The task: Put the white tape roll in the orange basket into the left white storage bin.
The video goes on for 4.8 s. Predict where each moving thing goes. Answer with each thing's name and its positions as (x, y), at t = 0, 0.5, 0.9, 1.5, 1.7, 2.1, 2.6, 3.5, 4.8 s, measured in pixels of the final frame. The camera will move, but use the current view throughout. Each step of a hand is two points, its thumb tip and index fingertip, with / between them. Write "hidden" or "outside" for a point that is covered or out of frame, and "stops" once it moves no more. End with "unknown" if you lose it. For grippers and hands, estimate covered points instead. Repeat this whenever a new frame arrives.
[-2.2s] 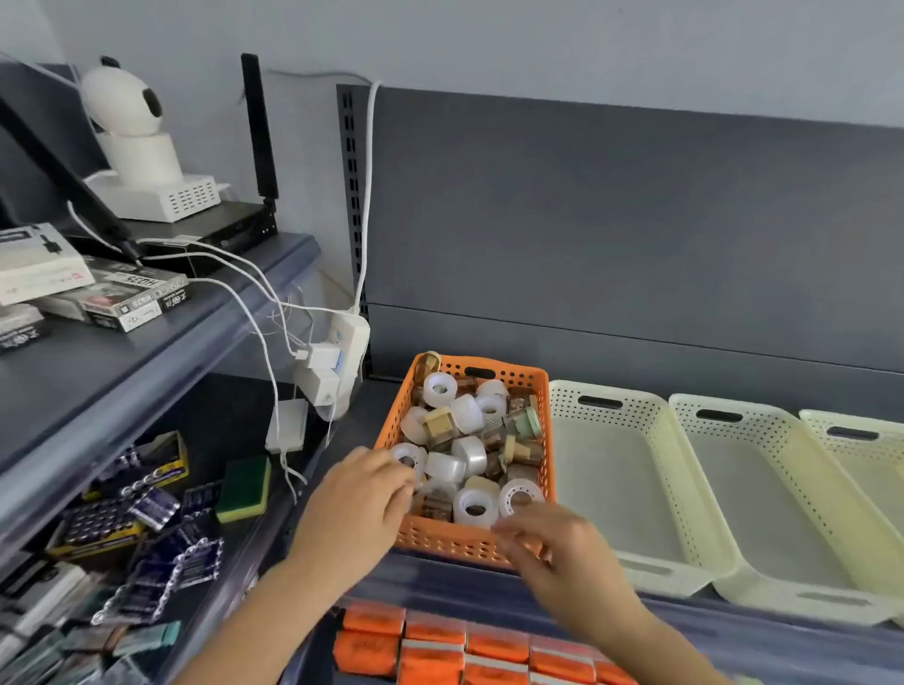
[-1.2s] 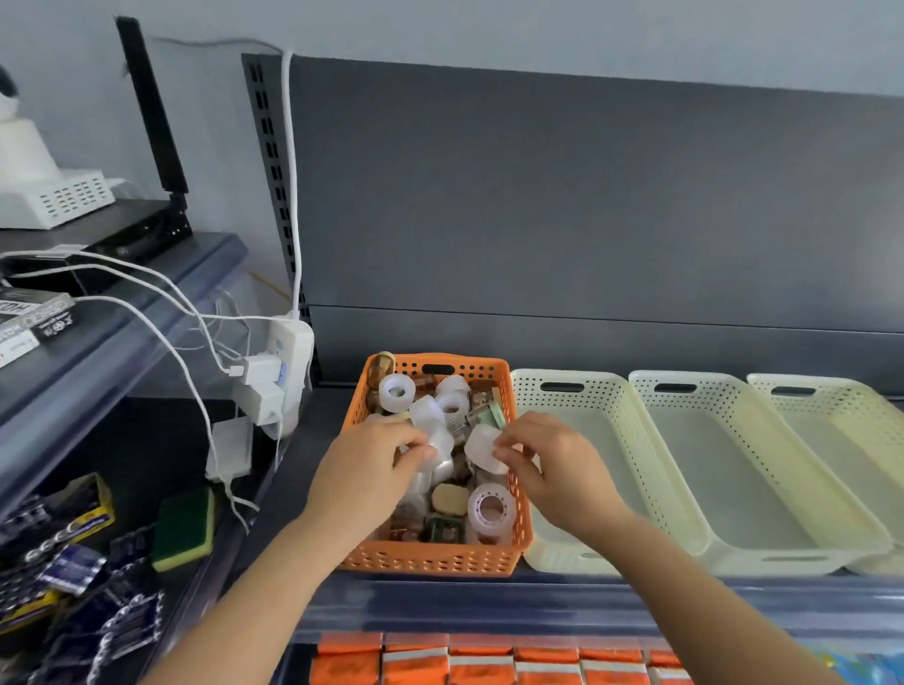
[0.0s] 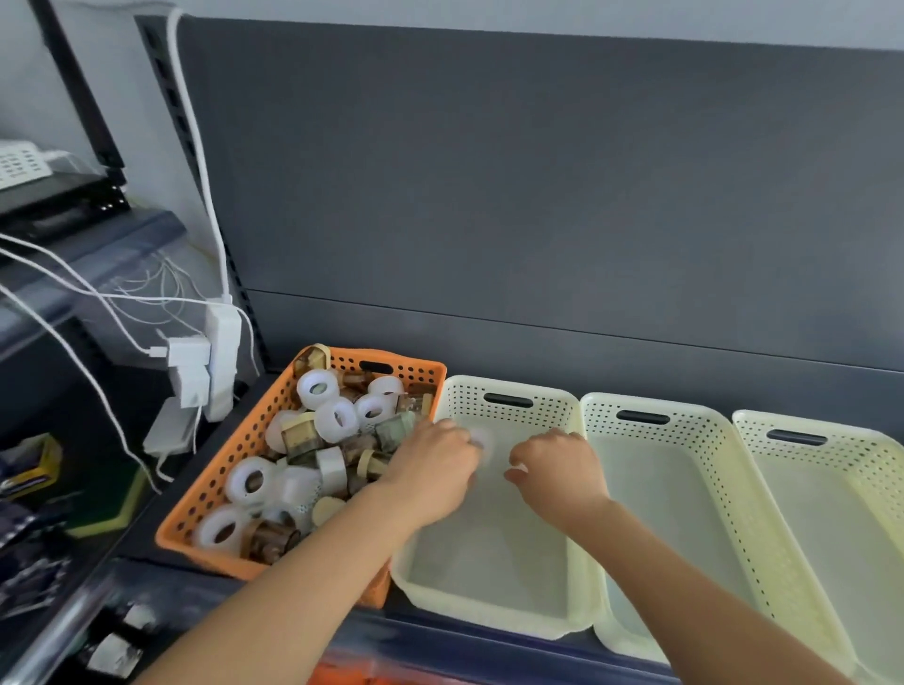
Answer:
yellow-brown pencil sharpener: (301, 435) (307, 430) (313, 427) (563, 441) (653, 479) (646, 489) stops
yellow-brown pencil sharpener: (371, 465) (371, 465) (377, 460) (623, 461) (692, 508) (682, 507) (686, 505) stops
white tape roll: (358, 535) (358, 535) (358, 535) (358, 535) (358, 535) (358, 535) (358, 535) (352, 541) (518, 509)
left hand: (467, 458)/(473, 450) (310, 446)/(320, 402) (319, 437)/(318, 394) (569, 456)/(570, 415) (649, 482)/(644, 462) (613, 493)/(626, 475) (571, 478)/(577, 460) (276, 490)/(296, 467) (451, 491)/(463, 495)
right hand: (504, 462)/(511, 459) (381, 475)/(383, 442) (385, 461)/(384, 439) (624, 466)/(634, 463) (689, 506)/(697, 505) (707, 507)/(689, 501) (631, 489)/(622, 468) (344, 548)/(355, 531) (530, 516)/(527, 518)

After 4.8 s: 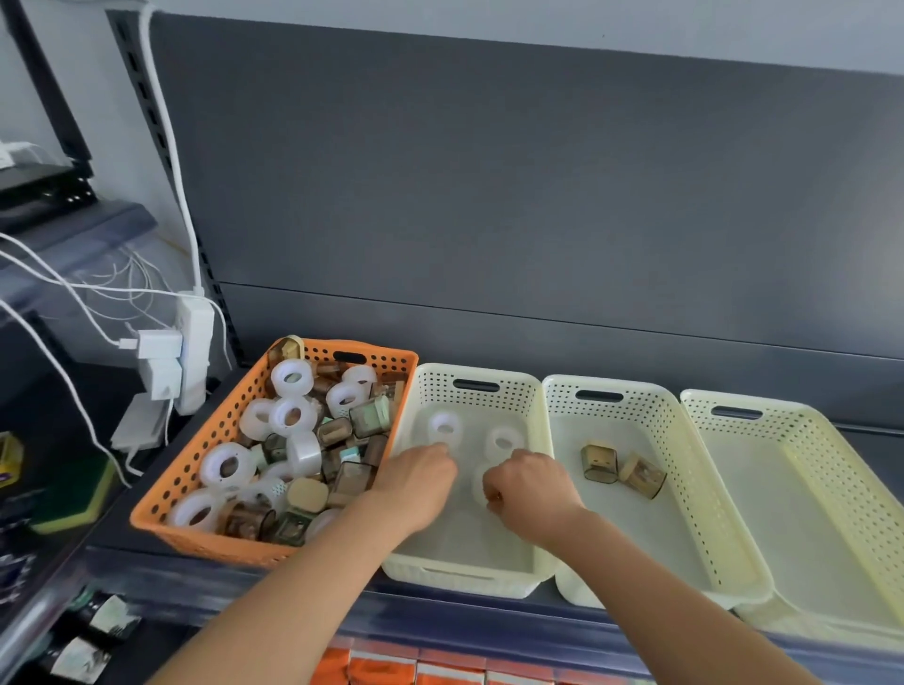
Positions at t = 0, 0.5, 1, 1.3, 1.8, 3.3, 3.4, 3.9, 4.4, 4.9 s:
white tape roll: (487, 484) (486, 470) (485, 457) stops
tan pencil sharpener: (307, 494) (307, 494) (307, 494) (307, 500) (312, 487) (599, 500) (589, 501) stops
brown pencil sharpener: (350, 482) (354, 481) (357, 480) (356, 483) (375, 447) (626, 494) (626, 496) (635, 496) stops
white tape roll: (227, 466) (227, 466) (227, 466) (227, 466) (227, 466) (227, 466) (227, 466) (227, 466) (227, 466) (245, 461)
left hand: (423, 469)/(435, 474) (420, 454)/(435, 451) (292, 489)/(326, 472) (285, 480)/(311, 474) (315, 492)/(325, 468) (573, 484)/(598, 444) (574, 482)/(589, 455) (344, 463)/(360, 441) (194, 489)/(204, 502) (216, 461)/(234, 466)
right hand: (498, 489)/(495, 492) (452, 472)/(457, 458) (338, 492)/(343, 467) (345, 493)/(345, 469) (343, 468)/(364, 415) (655, 492)/(636, 474) (640, 482)/(629, 471) (432, 458)/(426, 423) (269, 499)/(262, 471) (257, 485)/(282, 480)

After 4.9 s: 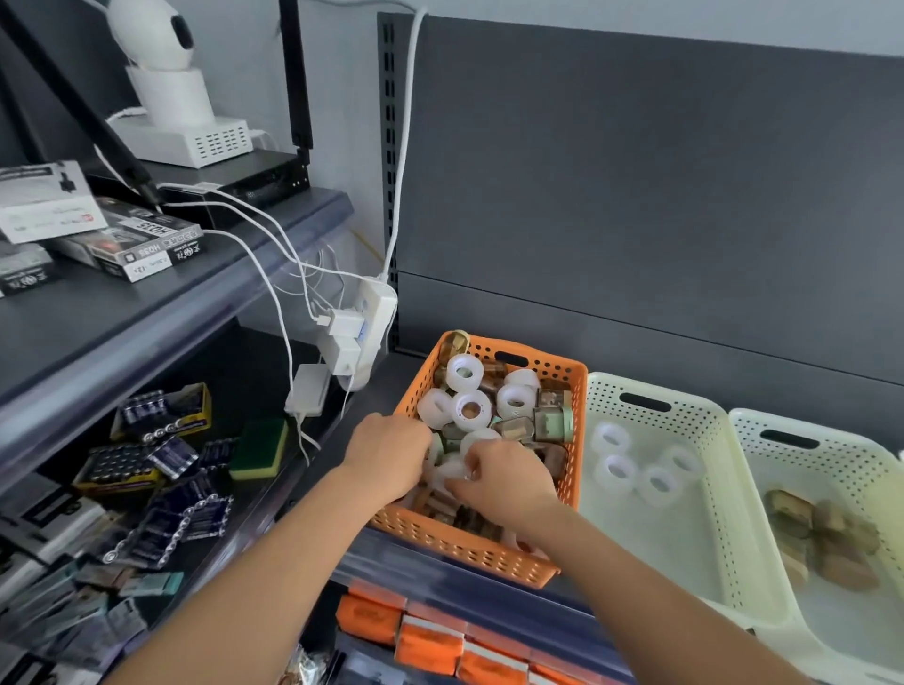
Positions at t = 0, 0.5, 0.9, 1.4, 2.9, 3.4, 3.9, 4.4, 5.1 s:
white tape roll: (429, 448) (489, 453) (548, 488) (621, 532) (603, 519) stops
white tape roll: (452, 476) (553, 438) (682, 501) hidden (680, 550) stops
reddish-brown pencil sharpener: hidden hidden (452, 502) (452, 502) (538, 438) (833, 546) (827, 616) (813, 608) (813, 608)
green pencil sharpener: hidden (483, 517) (483, 517) (483, 517) (601, 431) (878, 563) (847, 596) stops
white tape roll: hidden hidden (398, 488) (398, 488) (398, 488) (398, 488) (398, 488) (398, 488) (429, 459)
left hand: (410, 444)/(420, 450) (489, 424)/(496, 420) (645, 479)/(645, 490) (624, 520)/(605, 536) (559, 440)/(564, 418) (849, 555)/(846, 527) (813, 595)/(819, 588) (776, 525)/(777, 542) (421, 486)/(417, 478)
right hand: (450, 474)/(469, 472) (539, 453)/(570, 441) (662, 515)/(685, 496) (664, 543)/(655, 522) (594, 443)/(603, 423) (870, 580)/(883, 552) (870, 618)/(877, 614) (799, 530)/(793, 532) (508, 464)/(487, 443)

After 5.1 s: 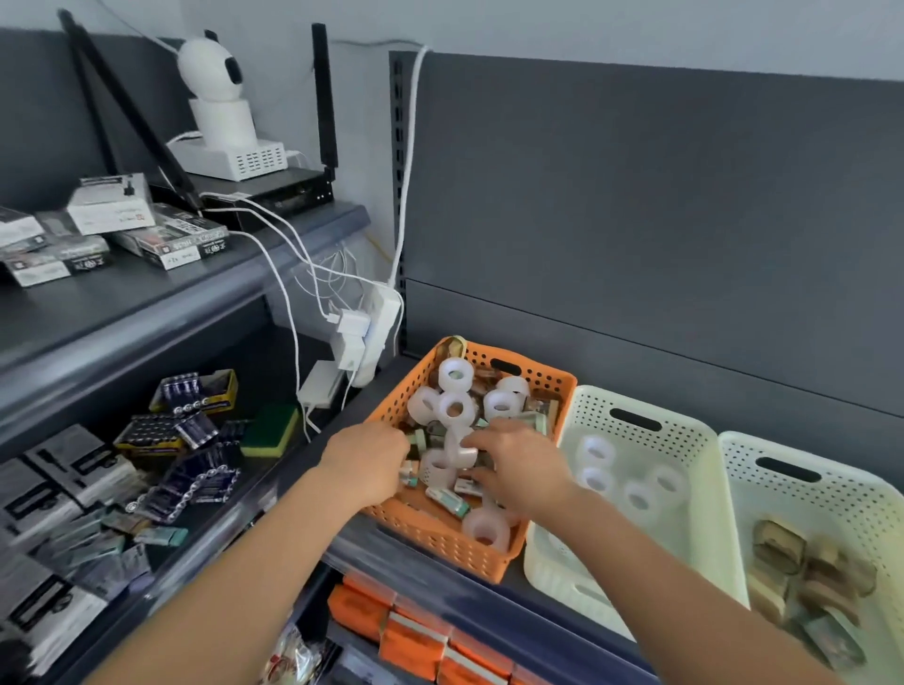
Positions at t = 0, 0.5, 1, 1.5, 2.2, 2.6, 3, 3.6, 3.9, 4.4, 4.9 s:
white tape roll: (404, 448) (425, 431) (603, 478) (602, 500) (597, 494) (594, 491) stops
white tape roll: (460, 446) (456, 431) (639, 491) (640, 503) (642, 509) (643, 512) stops
brown pencil sharpener: (488, 435) (488, 435) (488, 435) (488, 435) (499, 417) (504, 407) (649, 394) (762, 493) (758, 489) stops
green pencil sharpener: (526, 428) (526, 428) (526, 428) (526, 428) (523, 432) (532, 424) (681, 431) (814, 515) (791, 508) stops
left hand: (394, 472)/(393, 464) (415, 424)/(428, 407) (591, 464)/(608, 460) (594, 498)/(600, 495) (496, 443)/(494, 427) (505, 411)/(514, 400) (643, 406)/(664, 379) (748, 508)/(762, 503) (731, 514)/(743, 507) (694, 456)/(709, 448) (449, 439)/(458, 438)
right hand: (477, 460)/(460, 438) (454, 431)/(454, 423) (631, 480)/(630, 475) (637, 509)/(640, 509) (524, 435)/(514, 405) (528, 429)/(535, 401) (665, 441)/(690, 406) (836, 530)/(829, 504) (813, 537)/(801, 494) (766, 482)/(763, 449) (514, 454)/(518, 444)

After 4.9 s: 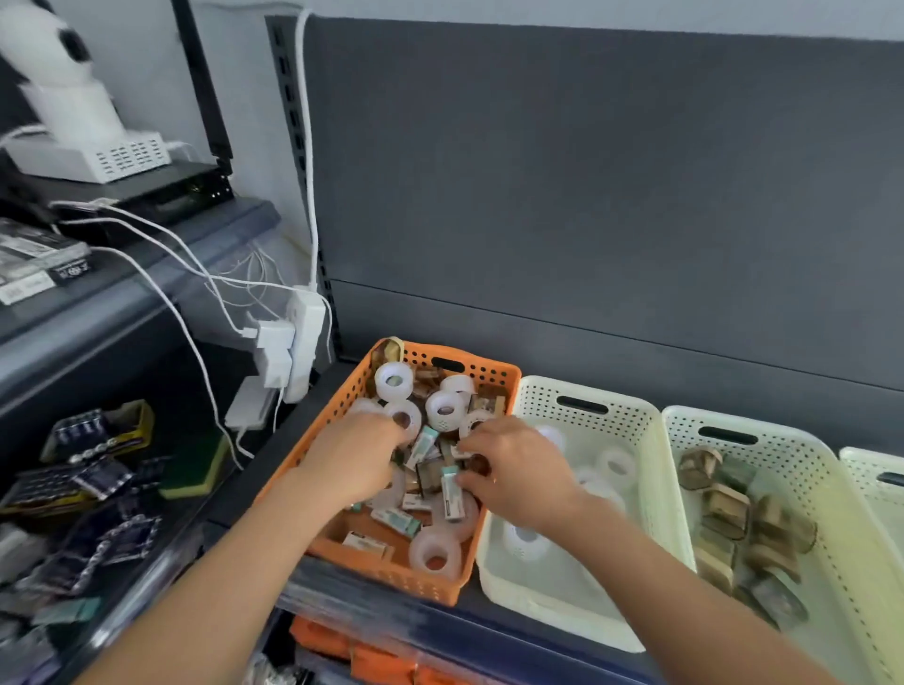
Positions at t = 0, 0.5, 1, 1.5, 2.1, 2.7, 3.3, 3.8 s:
white tape roll: (386, 484) (392, 485) (383, 476) (508, 405) (560, 445) stops
white tape roll: (401, 419) (401, 419) (407, 418) (553, 389) (602, 464) stops
brown pencil sharpener: hidden hidden hidden hidden hidden hidden (423, 472) (444, 415)
left hand: (388, 457)/(398, 454) (375, 486)/(381, 478) (378, 472)/(378, 471) (511, 412)/(505, 403) (529, 449)/(552, 445) (376, 482)/(394, 471) (345, 456)/(367, 423) (403, 420)/(403, 389)
right hand: (457, 467)/(462, 452) (419, 482)/(425, 459) (410, 426)/(406, 417) (558, 409)/(562, 399) (597, 458)/(593, 458) (453, 474)/(454, 463) (423, 480)/(427, 452) (420, 427)/(447, 406)

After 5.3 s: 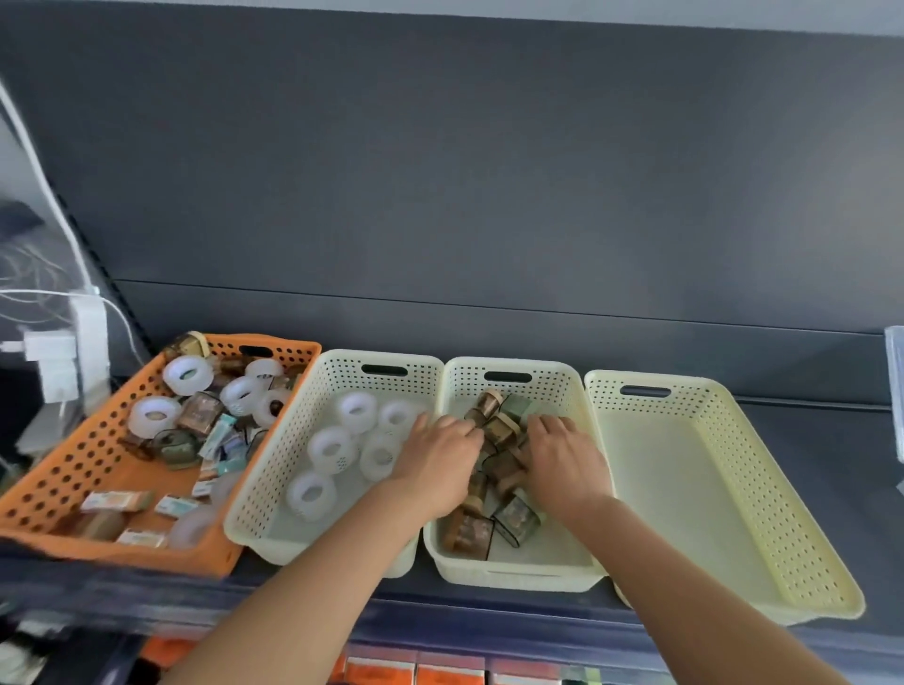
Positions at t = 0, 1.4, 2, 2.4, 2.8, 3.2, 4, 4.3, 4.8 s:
small sleeved erasers: (116, 500) (124, 504) (141, 486) (137, 390) (314, 386) (620, 446) (660, 411) (662, 410) hidden
small sleeved erasers: hidden hidden hidden (142, 381) (373, 399) (673, 472) (687, 413) (692, 414) (726, 437)
left hand: (463, 456)/(479, 437) (112, 489)/(117, 499) (144, 489)/(155, 477) (156, 381)/(177, 365) (351, 378)/(359, 376) (630, 436)/(633, 427) (628, 422)/(630, 409) (624, 427)/(632, 412) (556, 432)/(556, 407)
right hand: (531, 454)/(527, 423) (195, 485)/(209, 473) (175, 499)/(186, 489) (174, 392)/(181, 403) (383, 387)/(401, 411) (655, 444)/(656, 462) (685, 447)/(670, 420) (673, 452)/(665, 430) (621, 442)/(614, 415)

